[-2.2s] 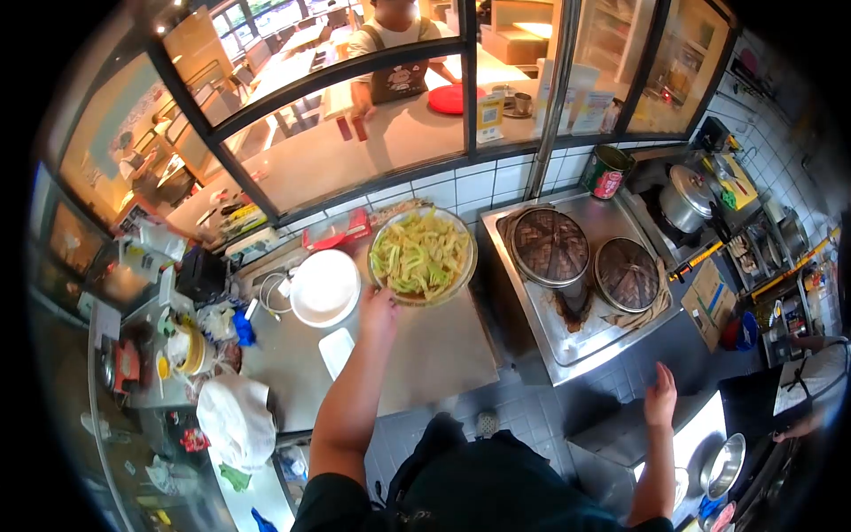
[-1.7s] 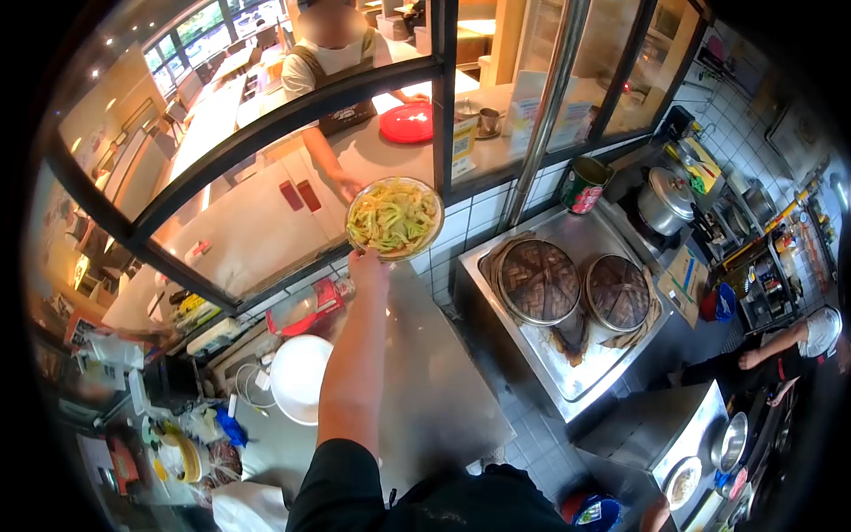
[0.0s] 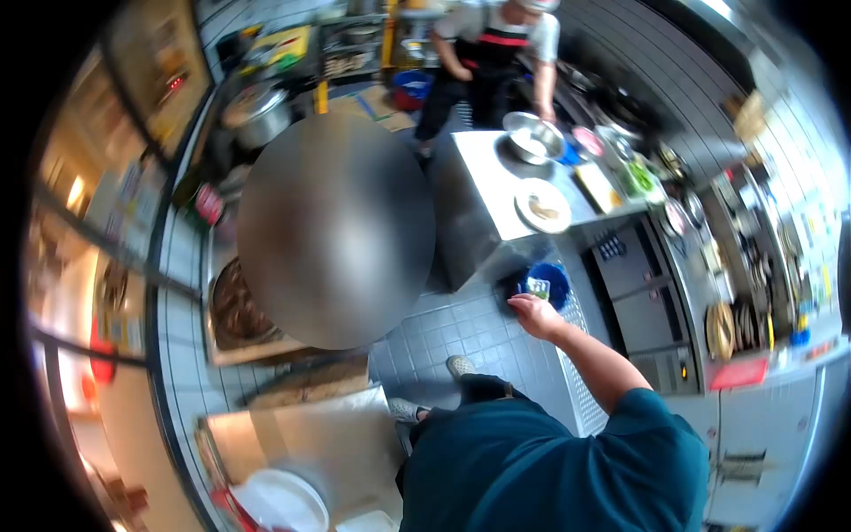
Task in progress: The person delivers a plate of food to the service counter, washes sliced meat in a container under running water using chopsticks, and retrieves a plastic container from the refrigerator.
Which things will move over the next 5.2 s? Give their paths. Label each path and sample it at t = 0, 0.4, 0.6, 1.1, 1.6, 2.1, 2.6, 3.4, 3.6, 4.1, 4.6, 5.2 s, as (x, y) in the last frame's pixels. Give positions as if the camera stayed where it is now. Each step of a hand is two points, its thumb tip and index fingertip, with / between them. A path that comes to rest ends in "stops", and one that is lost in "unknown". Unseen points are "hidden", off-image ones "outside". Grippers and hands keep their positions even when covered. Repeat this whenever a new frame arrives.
empty round white plate: (282, 503) (319, 419) (355, 345) (580, 313) (574, 266) (539, 212) (537, 205) stops
round plate of plastic-wrapped food: (543, 205) (543, 205) (543, 205) (543, 205) (500, 228) (476, 226) (473, 216) stops
rectangular cream and brown plate: (598, 186) (598, 186) (598, 186) (598, 186) (598, 186) (598, 186) (584, 196) (604, 203) stops
small steel bowl: hidden (622, 147) (622, 147) (622, 147) (622, 147) (622, 147) (622, 147) (622, 147) (622, 147) (609, 145) (609, 147) (695, 206)
wide steel mixing bowl: (693, 209) (693, 209) (693, 209) (693, 209) (693, 209) (693, 209) (693, 209) (693, 209) (693, 209) (693, 209) (701, 222) (722, 282)

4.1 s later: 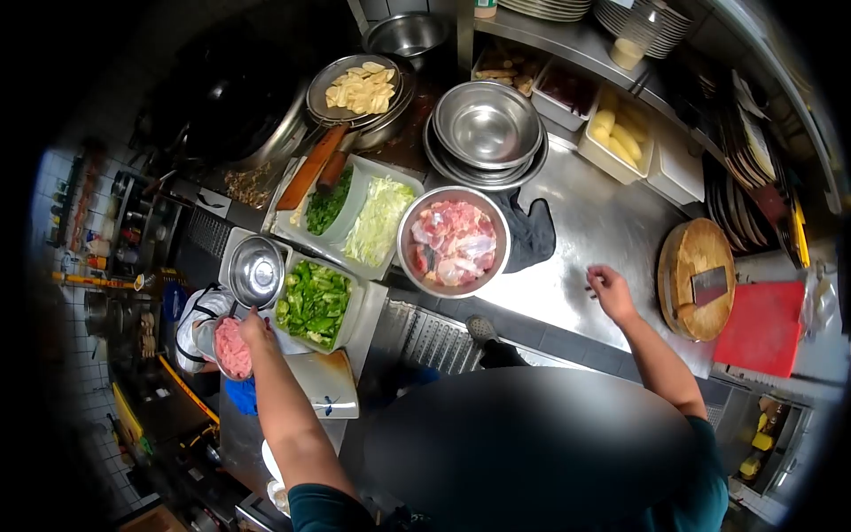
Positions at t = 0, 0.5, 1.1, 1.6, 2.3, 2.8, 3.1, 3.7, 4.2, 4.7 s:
small steel bowl: (255, 271) (255, 278) (388, 261) (490, 142) stops
wide steel mixing bowl: (487, 126) (486, 127) (607, 213) (606, 259) (574, 199) stops
left hand: (250, 301)/(256, 312) (248, 302)/(250, 303) (353, 295)/(344, 278) (467, 150)/(452, 139) (484, 209)/(465, 171) (456, 274)/(436, 237) (455, 273)/(441, 235) (454, 285)/(437, 251) (444, 298)/(427, 264) (435, 323)/(422, 291)
right hand: (589, 276)/(588, 272) (520, 138)/(530, 145) (638, 244)/(637, 237) (628, 291)/(629, 289) (638, 189)/(631, 197) (632, 151)/(628, 151) (634, 149)/(629, 154) (668, 165)/(664, 173) (618, 184)/(631, 175) (567, 107)/(562, 108)

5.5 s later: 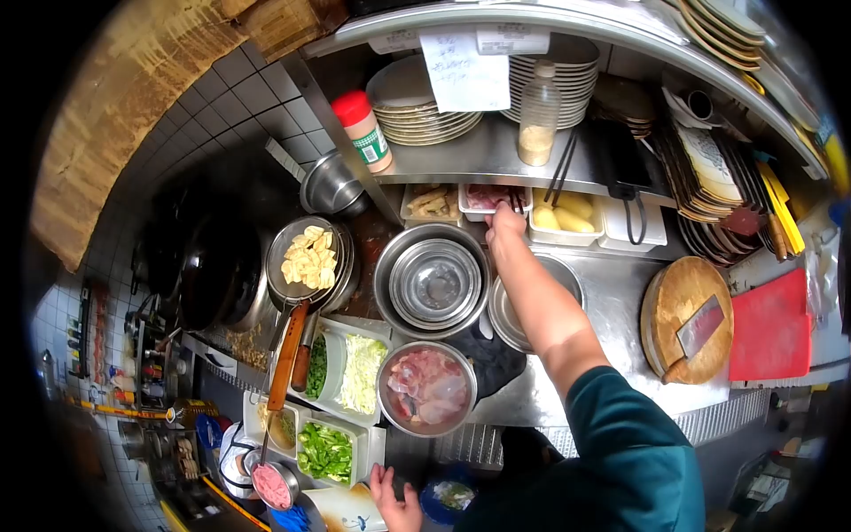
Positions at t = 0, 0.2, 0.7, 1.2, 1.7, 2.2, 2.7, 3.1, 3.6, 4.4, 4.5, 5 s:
white tub of sliced meat: (495, 201) (497, 201) (535, 263) (613, 470) (696, 494) (739, 483) (749, 481) (770, 455) (797, 426) hidden hidden hidden
pair of dark chopsticks: (516, 201) (521, 202) (566, 280) (635, 482) (702, 508) (737, 503) (744, 498) (764, 471) (794, 437) hidden hidden hidden
left hand: (408, 489)/(390, 470) (409, 490)/(394, 473) (416, 523)/(405, 506) (556, 528)/(536, 494) outside/(671, 514) (710, 521)/(718, 499) (739, 486)/(739, 476) (766, 452)/(766, 448) (794, 423)/(794, 422) unknown
right hand: (499, 201)/(499, 204) (503, 203)/(503, 206) (564, 311)/(564, 299) (630, 512)/(630, 499) outside/(686, 527) outside/(711, 529) (747, 505)/(742, 495) (724, 518)/(717, 518) outside (738, 506)/(735, 505) (746, 498)/(743, 497) unknown

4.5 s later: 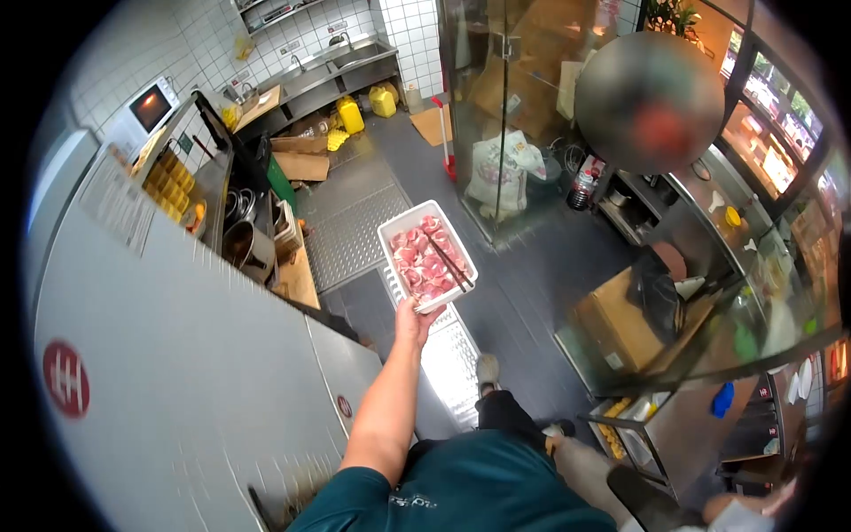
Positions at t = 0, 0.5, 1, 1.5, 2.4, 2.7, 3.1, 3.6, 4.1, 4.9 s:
white tub of sliced meat: (427, 257) (390, 139) (372, 96) (354, 62) (303, 64) (292, 73) stops
pair of dark chopsticks: (449, 262) (399, 151) (369, 106) (354, 67) (306, 66) (296, 73) (296, 73) (299, 72) (298, 69) (296, 60)
left hand: (418, 293)/(424, 283) (363, 157)/(372, 154) (348, 94)/(357, 97) (336, 70)/(342, 73) (297, 70)/(300, 72) (290, 76)/(291, 78) stops
right hand: (564, 457)/(562, 460) (474, 165)/(477, 167) (397, 88)/(398, 92) (367, 54)/(369, 58) (321, 52)/(323, 55) (311, 62)/(309, 62) (303, 62)/(300, 63) (305, 64)/(299, 65) (300, 68)/(298, 70) (298, 59)/(296, 59)

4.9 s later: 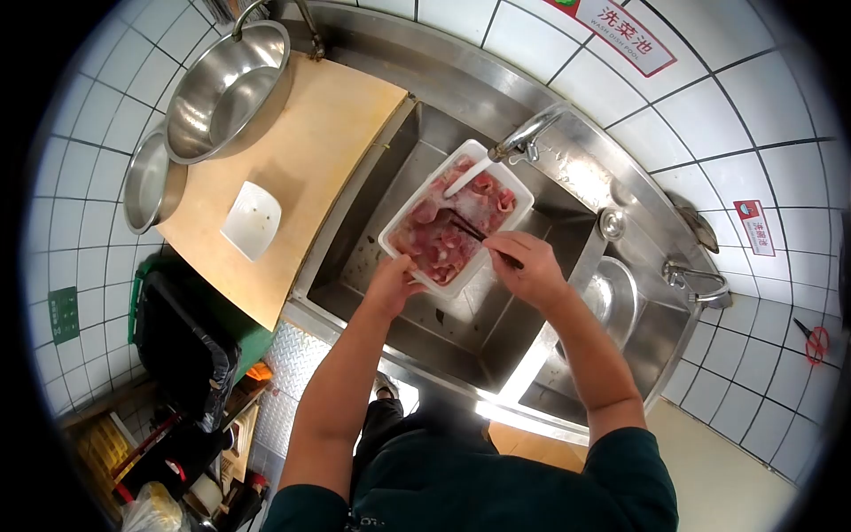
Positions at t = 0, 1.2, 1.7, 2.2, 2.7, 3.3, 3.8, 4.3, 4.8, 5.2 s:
white tub of sliced meat: (456, 219) (447, 226) (446, 223) (448, 211) (431, 221) (429, 223) (418, 230) (314, 346) (248, 510) outside
pair of dark chopsticks: (484, 239) (504, 229) (463, 265) (425, 263) (411, 273) (414, 272) (399, 291) (326, 401) (280, 524) outside
left hand: (408, 265)/(416, 251) (406, 280)/(417, 263) (409, 276)/(421, 259) (406, 269)/(418, 255) (399, 275)/(415, 255) (398, 272)/(410, 262) (384, 293)/(395, 279) (313, 413)/(321, 390) (273, 529)/(271, 516) outside
right hand: (493, 252)/(487, 245) (509, 239)/(511, 229) (479, 291)/(471, 276) (438, 294)/(425, 277) (509, 168)/(516, 157) (507, 162)/(515, 155) (530, 150)/(534, 149) (525, 184)/(546, 175) (318, 387)/(313, 366) (313, 439)/(309, 431)

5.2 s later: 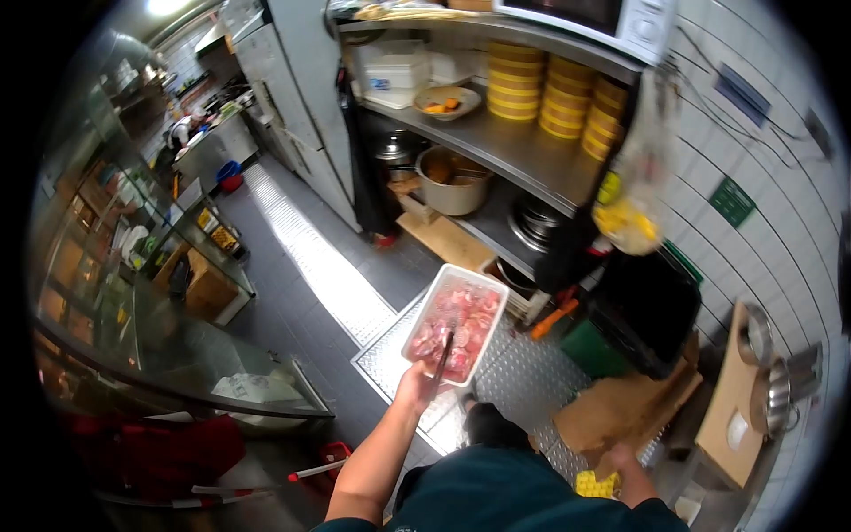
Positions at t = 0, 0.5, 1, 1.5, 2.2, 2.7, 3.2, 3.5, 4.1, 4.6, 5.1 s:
white tub of sliced meat: (455, 325) (277, 245) (223, 206) (211, 159) (212, 122) (231, 96) (252, 80) (263, 74) (275, 70) (279, 71) (284, 75)
pair of dark chopsticks: (441, 363) (279, 273) (222, 223) (209, 168) (207, 130) (227, 102) (248, 85) (259, 78) (274, 72) (279, 72) (283, 76)
left hand: (431, 364)/(444, 353) (271, 273)/(284, 268) (216, 223)/(225, 222) (205, 169)/(212, 169) (204, 129)/(210, 129) (224, 102)/(229, 103) (245, 85)/(249, 86) (256, 79)/(260, 79) (271, 71)/(275, 73) (278, 69)/(282, 71) (281, 73)/(285, 74)
right hand: (608, 456)/(610, 450) (489, 284)/(492, 284) (376, 227)/(381, 231) (314, 210)/(319, 213) (268, 159)/(273, 160) (252, 148)/(255, 151) (249, 146)/(251, 148) (240, 129)/(241, 132) (231, 139)/(233, 141) (224, 140)/(225, 143) (228, 121)/(228, 126)

